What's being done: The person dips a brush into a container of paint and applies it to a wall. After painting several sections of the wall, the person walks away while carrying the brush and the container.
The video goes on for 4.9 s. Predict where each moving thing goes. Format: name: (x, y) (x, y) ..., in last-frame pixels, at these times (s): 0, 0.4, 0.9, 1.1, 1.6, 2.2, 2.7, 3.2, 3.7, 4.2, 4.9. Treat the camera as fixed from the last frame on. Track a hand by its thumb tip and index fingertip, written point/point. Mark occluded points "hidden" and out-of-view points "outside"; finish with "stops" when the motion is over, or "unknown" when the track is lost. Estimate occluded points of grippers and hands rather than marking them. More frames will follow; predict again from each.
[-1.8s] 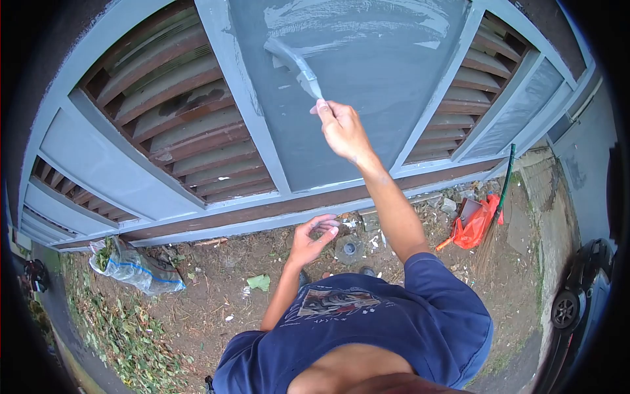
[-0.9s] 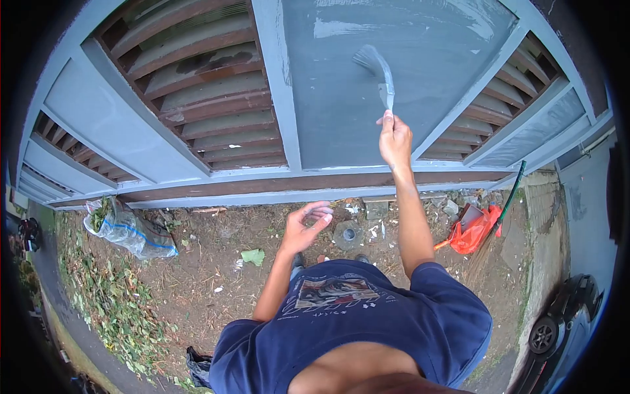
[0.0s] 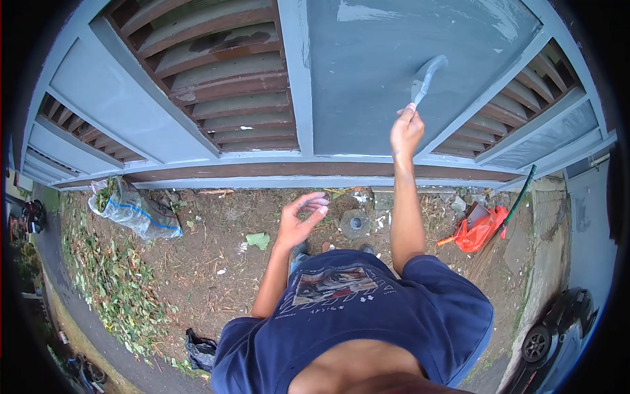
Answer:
paint-covered paintbrush: (420, 87) (397, 90) (318, 106) (374, 108) (355, 101) (456, 108) (327, 96) (452, 109) (365, 114) (400, 113) (467, 131)
left hand: (324, 210)/(323, 194) (325, 212)/(323, 196) (319, 218)/(317, 203) (316, 215)/(314, 200) (324, 212)/(323, 198) (323, 212)/(321, 196) (315, 217)/(312, 202) (334, 220)/(333, 205) (322, 219)/(320, 204) (307, 228)/(304, 214) (358, 218)/(358, 203)
right hand: (411, 105)/(399, 115) (396, 111)/(389, 123) (327, 127)/(327, 141) (371, 127)/(367, 139) (354, 122)/(348, 136) (440, 119)/(428, 127) (336, 119)/(334, 136) (442, 123)/(433, 132) (364, 133)/(360, 148) (388, 129)/(381, 140) (458, 141)/(446, 151)

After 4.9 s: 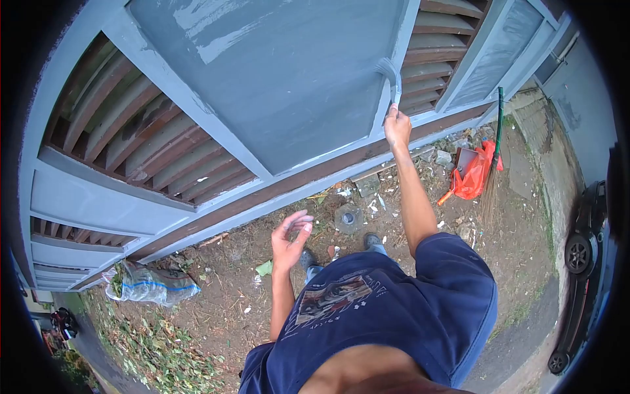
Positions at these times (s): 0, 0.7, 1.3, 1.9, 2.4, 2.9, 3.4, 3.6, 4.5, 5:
paint-covered paintbrush: (396, 90) (371, 87) (294, 115) (327, 91) (343, 78) (261, 97) (393, 52) (315, 59) (343, 45) (359, 56)
left hand: (309, 227)/(304, 213) (308, 220)/(304, 206) (311, 214)/(308, 199) (310, 218)/(307, 203) (307, 214)/(304, 199) (303, 218)/(299, 202) (304, 214)/(301, 199) (303, 217)/(298, 202) (302, 220)/(297, 205) (308, 218)/(304, 204)
right hand: (389, 105)/(384, 120) (371, 105)/(367, 122) (310, 130)/(315, 146) (327, 112)/(327, 128) (347, 96)/(348, 115) (270, 120)/(278, 136) (384, 71)/(377, 91) (315, 81)/(313, 102) (345, 69)/(341, 83) (366, 76)/(364, 94)

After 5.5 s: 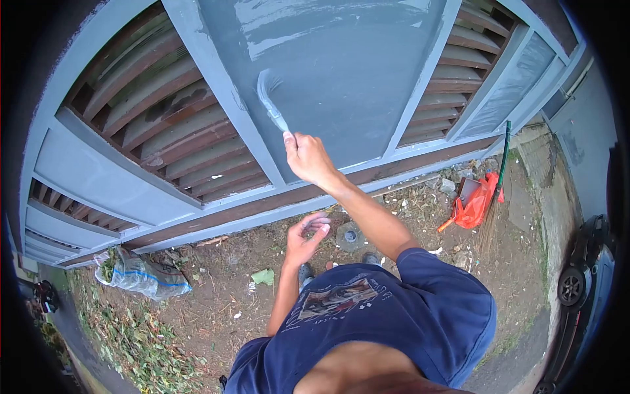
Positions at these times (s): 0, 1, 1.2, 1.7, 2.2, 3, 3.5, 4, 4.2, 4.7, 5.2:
paint-covered paintbrush: (276, 114) (298, 77) (401, 51) (257, 82) (425, 54) (410, 54) (293, 75) (372, 50) (250, 86) (440, 62) (275, 75)
left hand: (327, 227)/(324, 213) (332, 222)/(330, 209) (329, 219)/(328, 205) (322, 225)/(319, 211) (323, 222)/(320, 207) (324, 227)/(321, 212) (315, 233)/(312, 219) unknown
right hand: (293, 131)/(298, 147) (312, 98)/(314, 117) (403, 74)/(396, 90) (278, 102)/(286, 122) (421, 72)/(414, 88) (402, 75)/(398, 92) (305, 96)/(315, 119) (375, 72)/(362, 97) (281, 99)/(283, 117) (433, 78)/(424, 92) (299, 92)/(308, 107)

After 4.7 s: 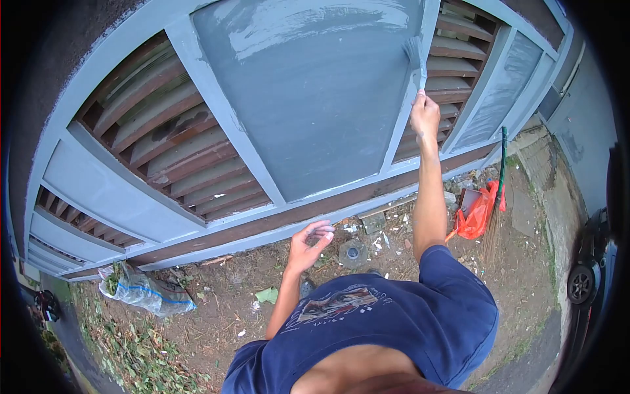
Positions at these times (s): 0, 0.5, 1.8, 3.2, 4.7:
paint-covered paintbrush: (420, 74) (267, 98) (381, 43) (361, 53) (237, 88)
left hand: (330, 236)/(328, 221) (323, 236)/(320, 223) (326, 235)/(324, 221) (312, 234)/(311, 221) (320, 232)/(318, 220)
right hand: (415, 91)/(408, 104) (289, 113)/(298, 127) (384, 64)/(383, 80) (369, 74)/(370, 91) (268, 102)/(279, 115)

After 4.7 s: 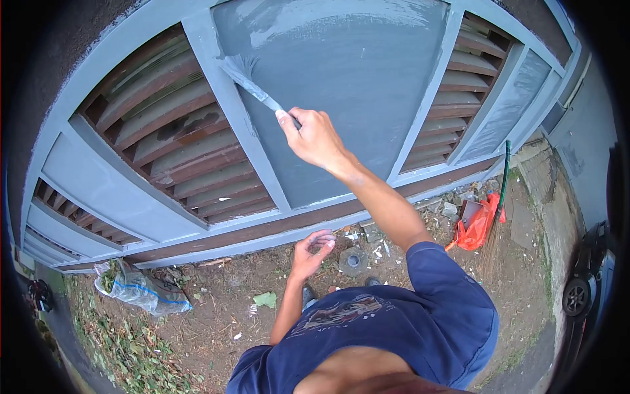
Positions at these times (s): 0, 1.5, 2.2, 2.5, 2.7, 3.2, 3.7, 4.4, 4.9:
paint-covered paintbrush: (257, 92) (399, 43) (444, 61) (331, 66) (264, 91) (440, 58) (273, 68) (267, 57) (415, 38)
left hand: (331, 244)/(329, 231) (338, 246)/(337, 233) (335, 245)/(334, 231) (329, 252)/(326, 238) (328, 251)/(325, 237) (332, 252)/(329, 239) (321, 249)/(318, 236) (323, 246)/(321, 233) (326, 246)/(323, 233)
right hand: (290, 109)/(299, 124) (402, 66)/(399, 85) (441, 78)/(432, 95) (333, 93)/(334, 115) (284, 111)/(296, 133) (435, 75)/(425, 97) (291, 87)/(306, 110) (286, 81)/(297, 104) (412, 61)/(410, 86)

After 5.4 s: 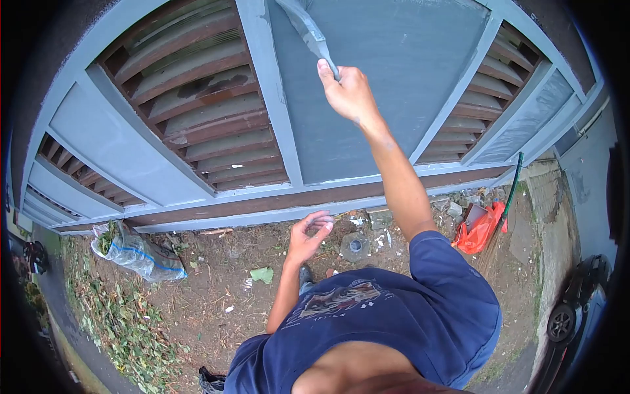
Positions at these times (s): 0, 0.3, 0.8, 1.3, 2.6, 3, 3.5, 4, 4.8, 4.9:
paint-covered paintbrush: (315, 39) (451, 30) (308, 36) (489, 51) (323, 79) (454, 90) (322, 95) (449, 99) (451, 108) (440, 109)
left hand: (331, 227)/(328, 213) (341, 221)/(340, 207) (353, 224)/(352, 210) (355, 225)/(355, 210) (351, 229)/(350, 216) (348, 227)/(348, 214) (338, 227)/(336, 214) (343, 229)/(342, 215) stops
right hand: (324, 63)/(336, 91) (454, 50)/(446, 67) (337, 52)/(346, 82) (483, 64)/(469, 81) (339, 101)/(340, 123) (444, 103)/(434, 117) (333, 115)/(338, 133) (439, 113)/(430, 126) (444, 121)/(437, 135) (432, 122)/(424, 136)

